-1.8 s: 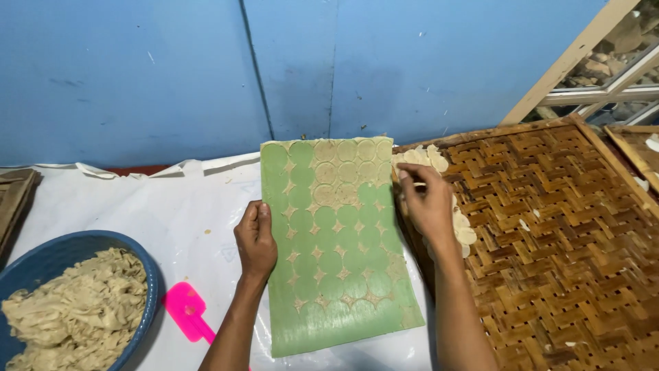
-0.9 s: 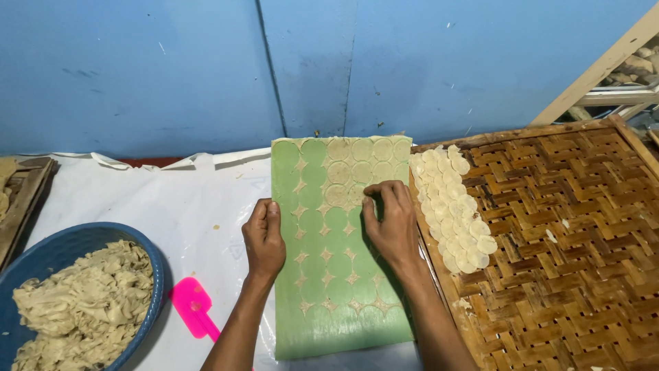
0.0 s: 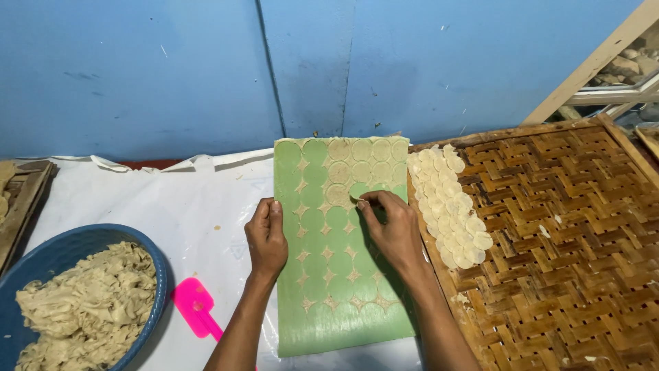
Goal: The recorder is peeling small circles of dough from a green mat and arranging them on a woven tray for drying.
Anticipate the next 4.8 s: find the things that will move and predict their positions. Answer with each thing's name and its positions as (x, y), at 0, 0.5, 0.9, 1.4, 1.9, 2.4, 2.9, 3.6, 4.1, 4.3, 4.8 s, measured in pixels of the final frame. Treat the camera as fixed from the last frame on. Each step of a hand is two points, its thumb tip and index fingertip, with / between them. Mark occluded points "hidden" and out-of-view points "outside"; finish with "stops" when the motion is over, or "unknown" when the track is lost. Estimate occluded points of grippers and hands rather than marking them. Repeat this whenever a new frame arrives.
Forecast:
small dough circle: (356, 200) (461, 192) (464, 176) (465, 176) (469, 179) stops
small dough circle: (338, 195) (338, 195) (338, 195) (338, 195) (338, 195) (338, 195) (344, 197) (342, 203) (442, 168) (477, 176) (473, 186)
right hand: (361, 207)/(361, 202) (468, 198)/(466, 192) (462, 177)/(465, 173) (472, 171)/(471, 166) (364, 200)/(359, 185) (350, 205)/(349, 194) (348, 202)/(351, 195) (343, 205)/(342, 201) (438, 168)/(440, 162) (483, 183)/(479, 177) (470, 185)/(472, 179)

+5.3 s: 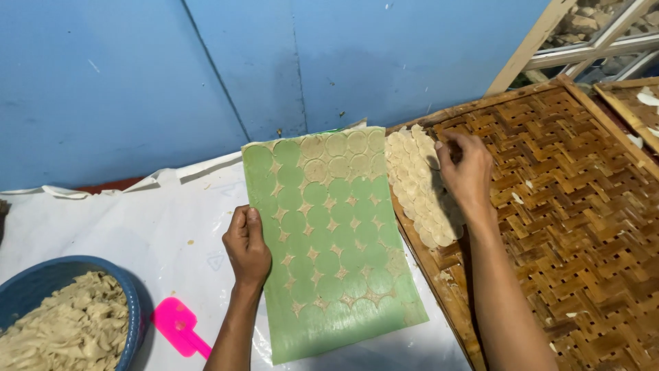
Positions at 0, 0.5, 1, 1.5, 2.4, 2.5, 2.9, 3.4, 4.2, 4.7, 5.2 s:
small dough circle: (315, 170) (315, 170) (315, 170) (320, 173) (319, 175) (320, 175) (317, 186) (443, 174) (446, 169) (434, 178) (441, 171)
right hand: (443, 145)/(445, 137) (327, 190)/(317, 167) (328, 182)/(326, 161) (325, 182)/(321, 169) (326, 178)/(322, 172) (321, 181)/(322, 173) (323, 185)/(321, 181) (446, 178)/(444, 174) (446, 171)/(446, 164) (440, 182)/(438, 176) (446, 170)/(448, 164)

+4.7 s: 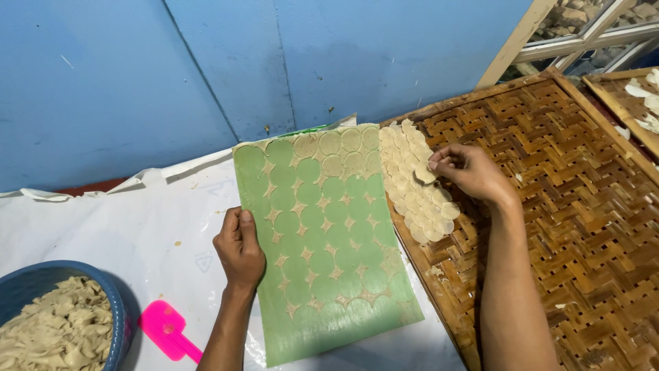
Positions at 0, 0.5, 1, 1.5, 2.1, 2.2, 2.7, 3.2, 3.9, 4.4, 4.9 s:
small dough circle: (332, 166) (332, 166) (332, 166) (332, 166) (332, 166) (331, 167) (333, 170) (342, 178) (441, 179) stops
right hand: (432, 176)/(429, 170) (438, 164)/(440, 158) (436, 154)/(441, 146) (341, 174)/(334, 162) (336, 172)/(333, 162) (337, 170)/(333, 163) (334, 171)/(336, 163) (351, 180)/(347, 174) (442, 189)/(439, 184) (444, 182)/(443, 174) (441, 184)/(450, 179)

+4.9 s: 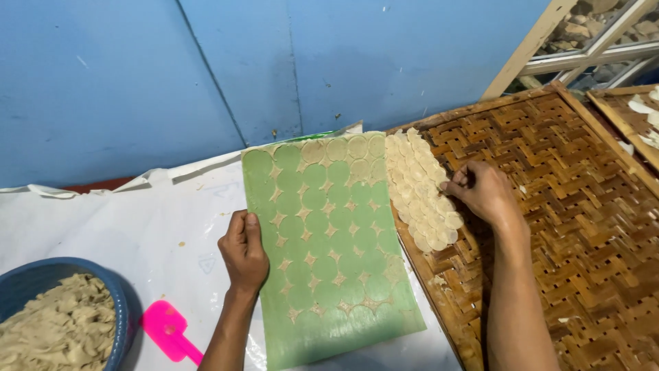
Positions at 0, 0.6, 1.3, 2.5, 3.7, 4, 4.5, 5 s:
small dough circle: (360, 169) (360, 169) (361, 170) (455, 195) stops
right hand: (446, 192)/(455, 188) (365, 180)/(360, 163) (362, 172)/(361, 164) (463, 201)/(460, 192) (459, 180)/(461, 173) (396, 176)/(392, 163) (364, 167)/(365, 138) (364, 149)/(367, 142)

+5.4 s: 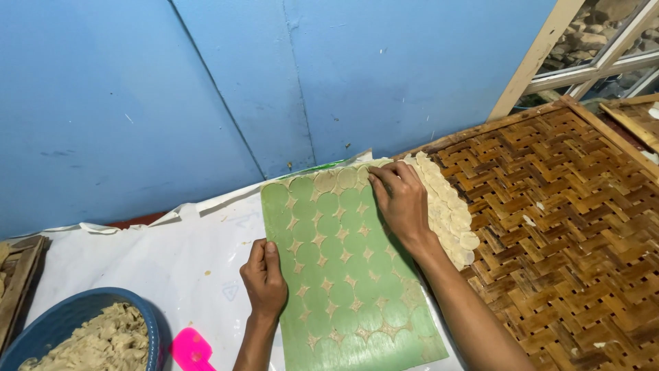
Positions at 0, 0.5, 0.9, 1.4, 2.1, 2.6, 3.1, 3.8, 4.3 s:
small dough circle: (367, 174) (365, 174) (364, 186) (432, 248) (471, 254) (475, 230) (476, 230) (480, 236) (480, 236)
right hand: (372, 177)/(371, 170) (370, 178)/(372, 176) (369, 190)/(367, 184) (431, 249)/(428, 246) (475, 252)/(475, 252) (483, 225)/(483, 221) (481, 226)/(482, 223) (482, 224)/(481, 218) (411, 197)/(411, 182)

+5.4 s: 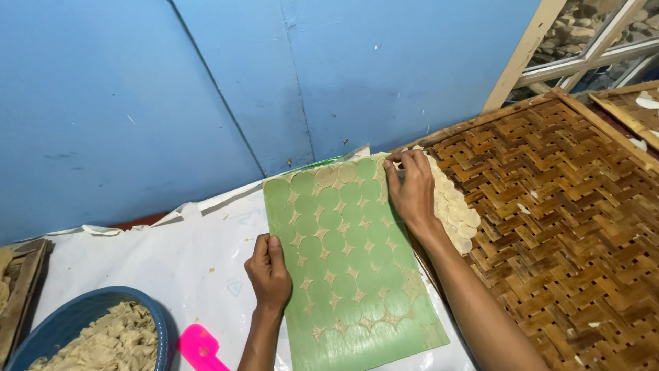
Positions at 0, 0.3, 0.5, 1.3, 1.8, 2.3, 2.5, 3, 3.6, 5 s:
small dough circle: (383, 163) (387, 164) (392, 163) (432, 176) (472, 247) (474, 233) (474, 232) (466, 238) stops
right hand: (388, 164)/(391, 161) (387, 168)/(392, 165) (389, 169)/(393, 166) (435, 175)/(435, 170) (474, 246)/(472, 244) (477, 234)/(477, 226) (478, 233)/(476, 227) (462, 220)/(466, 213) (351, 183)/(353, 171) (350, 177)/(352, 167)

